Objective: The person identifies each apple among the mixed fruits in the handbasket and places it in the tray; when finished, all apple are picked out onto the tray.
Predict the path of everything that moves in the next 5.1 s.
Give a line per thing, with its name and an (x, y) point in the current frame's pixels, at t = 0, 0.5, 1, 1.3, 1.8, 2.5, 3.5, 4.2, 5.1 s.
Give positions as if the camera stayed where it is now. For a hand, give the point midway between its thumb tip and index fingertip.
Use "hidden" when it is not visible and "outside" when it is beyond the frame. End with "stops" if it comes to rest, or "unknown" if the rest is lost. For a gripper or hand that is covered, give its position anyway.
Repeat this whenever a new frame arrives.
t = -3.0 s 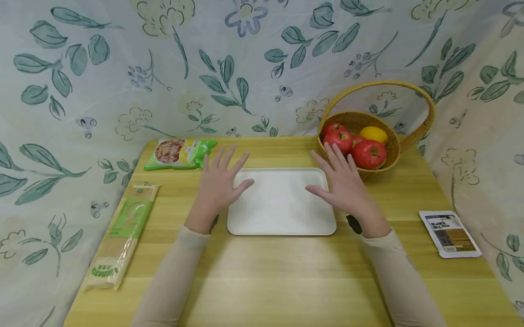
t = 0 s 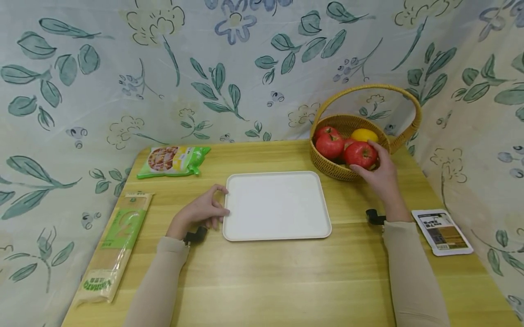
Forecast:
red apple: (361, 155) (358, 151) (310, 163) (279, 170) (248, 181) (239, 185) stops
right hand: (366, 151) (363, 147) (315, 159) (282, 166) (248, 177) (239, 184) (294, 143) (342, 133) (338, 138)

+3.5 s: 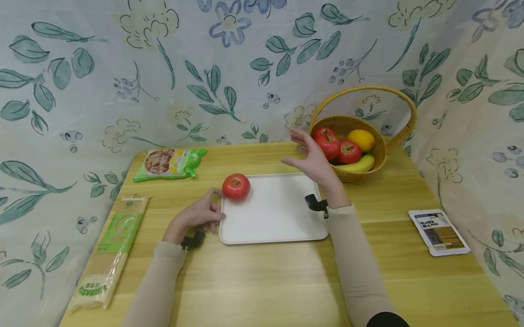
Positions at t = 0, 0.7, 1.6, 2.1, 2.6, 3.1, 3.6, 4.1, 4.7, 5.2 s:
red apple: (327, 146) (327, 146) (326, 146) (326, 146) (326, 146) (327, 145) (331, 143) (322, 149) (288, 178) (286, 184)
right hand: (290, 144) (337, 134) (334, 139) (333, 139) (333, 140) (334, 140) (340, 136) (329, 144) (293, 174) (290, 181)

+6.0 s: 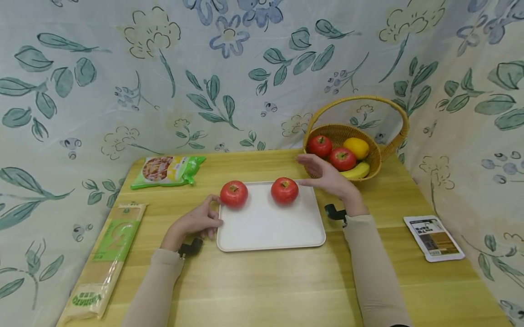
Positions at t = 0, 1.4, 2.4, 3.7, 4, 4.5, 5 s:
red apple: (343, 159) (341, 159) (341, 159) (340, 156) (336, 152) (316, 153) (282, 169)
right hand: (303, 169) (345, 152) (345, 155) (345, 150) (343, 147) (322, 149) (289, 166)

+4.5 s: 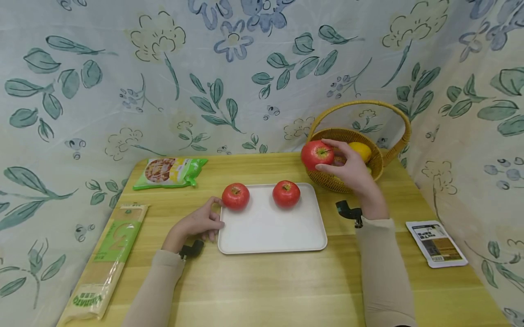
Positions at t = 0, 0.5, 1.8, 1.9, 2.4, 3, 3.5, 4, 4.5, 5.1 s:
red apple: (318, 156) (284, 172) (238, 229) stops
right hand: (324, 152) (291, 169) (241, 229) (241, 229) (241, 229) (246, 221) (290, 176) (336, 139) (334, 130) (329, 139)

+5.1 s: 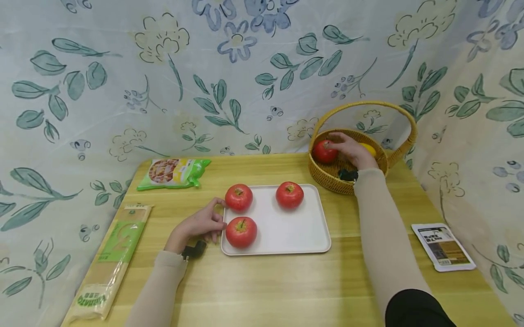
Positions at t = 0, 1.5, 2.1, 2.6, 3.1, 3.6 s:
red apple: (325, 152) (326, 151) (331, 144) (330, 151) (313, 182) (298, 224)
right hand: (333, 140) (330, 145) (335, 137) (335, 145) (319, 179) (302, 219)

